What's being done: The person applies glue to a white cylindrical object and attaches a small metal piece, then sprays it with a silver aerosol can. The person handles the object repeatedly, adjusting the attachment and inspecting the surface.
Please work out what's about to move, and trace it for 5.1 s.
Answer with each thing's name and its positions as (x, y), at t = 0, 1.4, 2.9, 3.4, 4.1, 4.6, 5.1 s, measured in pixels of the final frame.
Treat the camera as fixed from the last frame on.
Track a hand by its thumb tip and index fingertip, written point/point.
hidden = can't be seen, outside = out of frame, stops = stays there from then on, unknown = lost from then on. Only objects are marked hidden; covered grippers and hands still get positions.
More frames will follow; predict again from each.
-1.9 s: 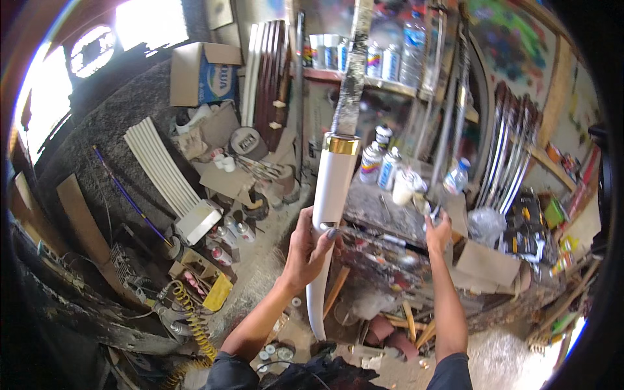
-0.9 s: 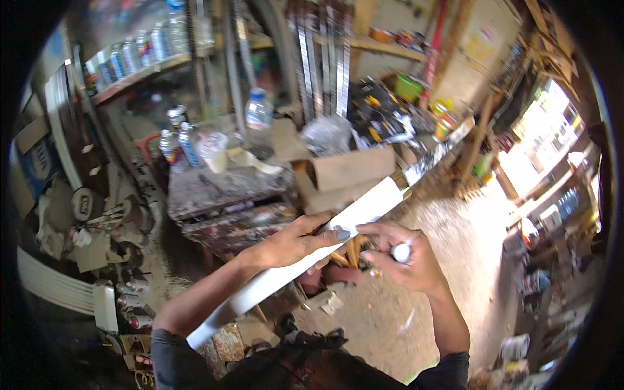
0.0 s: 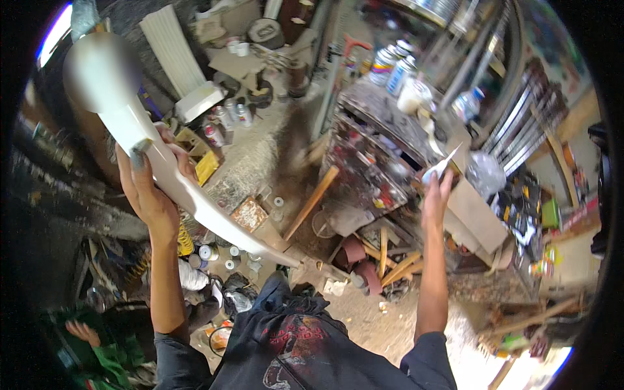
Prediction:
white scabbard with gold collar and protruding stick: (141, 136) (182, 237) (147, 263) (156, 258) (155, 253) (160, 200) (168, 188)
small silver metal fitting: hidden hidden hidden hidden (173, 114) (177, 129) (181, 143)
left hand: (139, 151)/(144, 117) (192, 246)/(176, 237) (156, 252)/(150, 265) (161, 247)/(150, 260) (163, 247)/(145, 256) (167, 201)/(156, 198) (178, 190)/(162, 191)
right hand: (435, 173)/(440, 165) (293, 195)/(298, 191) (205, 154)/(202, 154) (197, 152)/(200, 153) (169, 120)/(173, 114) (169, 160)/(171, 167) (172, 183)/(175, 189)

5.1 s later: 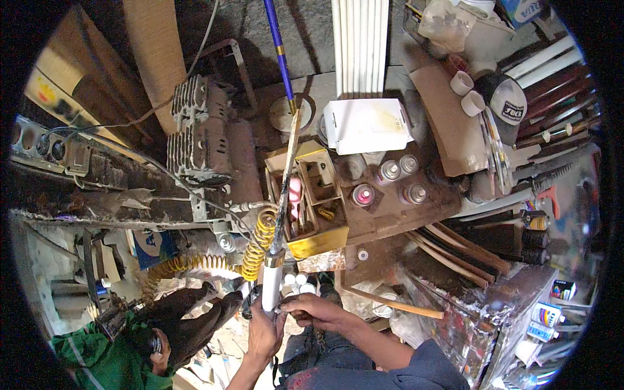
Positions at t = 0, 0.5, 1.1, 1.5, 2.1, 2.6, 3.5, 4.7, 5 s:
white scabbard with gold collar and protruding stick: (270, 297) (245, 301) outside outside outside hidden hidden hidden hidden
small silver metal fitting: (317, 223) (311, 234) outside outside hidden hidden hidden hidden hidden
left hand: (286, 315)/(259, 295) (260, 315)/(238, 300) outside outside outside unknown
right hand: (282, 306)/(283, 312) (308, 235)/(307, 224) outside outside unknown

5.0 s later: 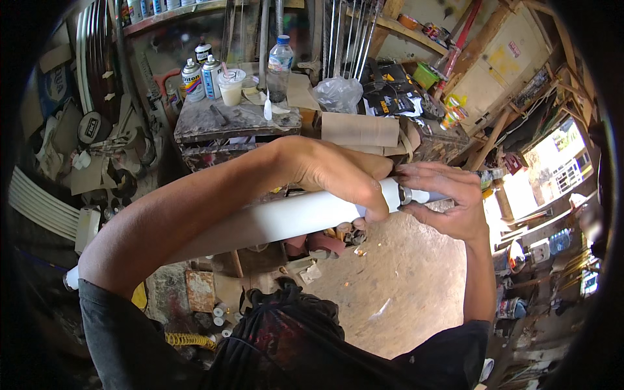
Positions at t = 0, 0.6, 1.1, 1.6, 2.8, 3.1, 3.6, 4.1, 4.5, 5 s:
white scabbard with gold collar and protruding stick: (380, 197) (382, 139) (182, 96) (188, 193) (222, 265) (224, 265) (230, 270) (201, 236) (166, 128) (291, 61)
small white glue bottle with long nozzle: (268, 110) (268, 110) (268, 110) (268, 110) (268, 110) (268, 110) (250, 105) (289, 118) (379, 131) (484, 190)
small silver metal fitting: (404, 194) (293, 140) (189, 101) (196, 202) hidden hidden hidden (210, 243) (172, 143) (297, 73)
left hand: (367, 224)/(364, 216) (406, 133)/(393, 140) (192, 103)/(185, 79) (208, 207)/(182, 172) (245, 262)/(227, 252) (242, 261)/(224, 260) (239, 271)/(217, 270) (217, 250)/(192, 229) (180, 155)/(155, 101) (297, 93)/(299, 21)
right hand: (408, 210)/(405, 182) (416, 169)/(424, 128) (277, 117)/(288, 102) (265, 112)/(269, 103) (266, 178)/(257, 174) (254, 123)/(252, 110) (254, 113)/(255, 103) (291, 123)/(299, 101) (398, 131)/(382, 109) (500, 217)/(474, 165)

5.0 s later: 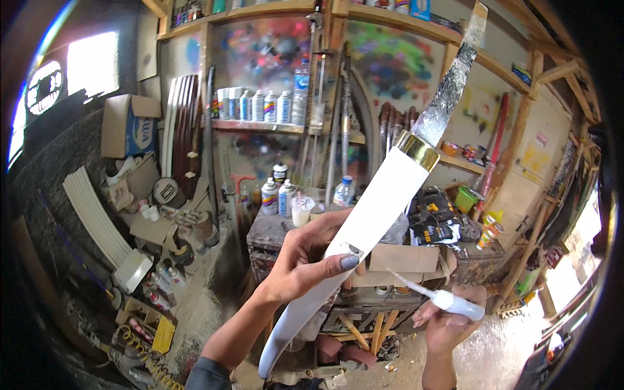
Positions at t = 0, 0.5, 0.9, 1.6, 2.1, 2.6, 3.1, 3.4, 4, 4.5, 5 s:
white scabbard with gold collar and protruding stick: (353, 244) (397, 264) (405, 272) (406, 271) (403, 269) (406, 270) (402, 269) (385, 264) (362, 279) (360, 334) (361, 332)
small white glue bottle with long nozzle: (456, 305) (476, 323) (480, 322) (476, 313) (474, 311) (476, 312) (475, 311) (473, 280) (402, 304) (368, 350) hidden
small silver metal fitting: (355, 251) (397, 272) (406, 279) (408, 278) (405, 276) (408, 276) (405, 275) (383, 270) (357, 284) (359, 339) (362, 335)
left hand: (354, 264)/(359, 214) (399, 283)/(403, 241) (408, 292)/(412, 250) (411, 291)/(412, 252) (408, 288)/(409, 249) (411, 289)/(411, 250) (410, 285)/(408, 247) (387, 279)/(398, 253) (354, 294)/(370, 281) (357, 349)/(378, 324) (362, 345)/(381, 325)
right hand: (458, 319)/(457, 290) (475, 335)/(480, 317) (478, 334)/(485, 317) (473, 323)/(478, 312) (472, 321)/(479, 310) (472, 324)/(478, 312) (476, 322)/(479, 311) (467, 292)/(454, 285) (370, 311)/(378, 304) (390, 320)/(385, 309) (395, 321)/(386, 311)

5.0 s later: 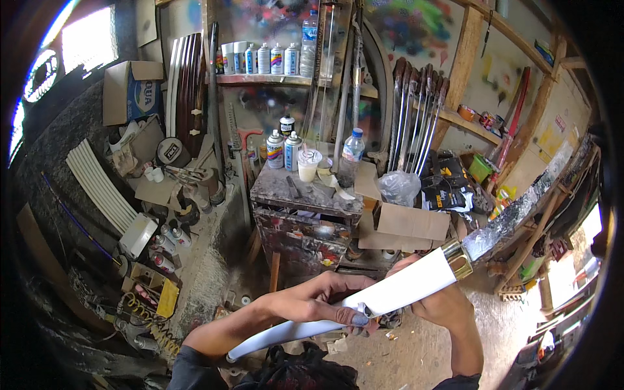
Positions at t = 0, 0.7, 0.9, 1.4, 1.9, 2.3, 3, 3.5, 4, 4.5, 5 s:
white scabbard with gold collar and protruding stick: (363, 304) (358, 294) (364, 272) (368, 225) (386, 236) (395, 244) (397, 248) (397, 246) (397, 246) (408, 258) (392, 278)
small white glue bottle with long nozzle: hidden hidden hidden (436, 283) (454, 298) (456, 303) (448, 301) (446, 305) (454, 311) (454, 264) (431, 261)
small silver metal fitting: (363, 309) (355, 301) (360, 281) (369, 230) (387, 243) (399, 251) (401, 256) (399, 254) (397, 253) (404, 259) (394, 278)
left hand: (362, 321)/(386, 298) (352, 317)/(375, 290) (356, 295)/(375, 271) (374, 242)/(379, 218) (394, 256)/(393, 222) (402, 263)/(398, 226) (407, 266)/(405, 228) (406, 268)/(403, 231) (404, 264)/(403, 234) (406, 262)/(410, 259) (388, 281)/(387, 292)
right hand: (401, 294)/(392, 282) (387, 260)/(391, 249) (374, 274)/(367, 256) (448, 280)/(440, 269) (452, 304)/(452, 288) (460, 307)/(462, 293) (446, 305)/(453, 289) (439, 310)/(450, 296) (456, 314)/(463, 301) (461, 265)/(452, 251) (440, 261)/(430, 254)

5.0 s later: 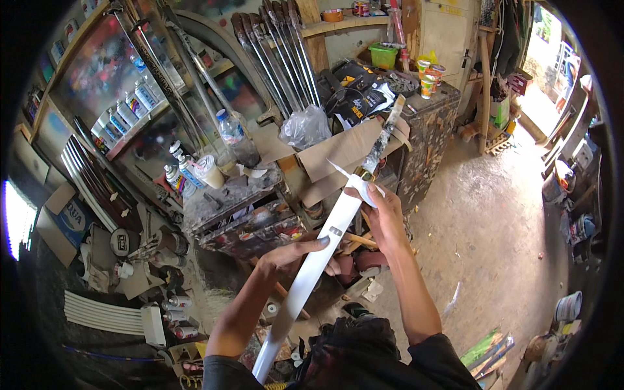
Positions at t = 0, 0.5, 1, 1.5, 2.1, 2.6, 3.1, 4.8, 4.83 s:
white scabbard with gold collar and protruding stick: (331, 234) (331, 233) (355, 244) (356, 250) (357, 250) (358, 250) (351, 242) (211, 248) (214, 249)
small white glue bottle with long nozzle: (364, 189) (406, 208) (417, 262) (416, 274) (407, 278) (408, 278) (418, 285) (316, 184) (306, 180)
small silver metal fitting: (335, 231) (334, 228) (359, 241) (361, 246) (362, 246) (363, 246) (354, 239) (213, 245) (216, 247)
left hand: (327, 241)/(342, 246) (317, 250)/(334, 265) (333, 262)/(342, 288) (336, 269)/(350, 289) (338, 269)/(352, 290) (340, 269)/(353, 289) (330, 264)/(345, 284) (211, 270)/(229, 264) (214, 272)/(232, 267)
right hand: (373, 185)/(359, 182) (414, 205)/(406, 199) (427, 268)/(411, 255) (421, 271)/(416, 265) (408, 275)/(410, 268) (409, 275)/(411, 269) (421, 283)/(424, 274) (324, 179)/(316, 179) (311, 171)/(305, 170)

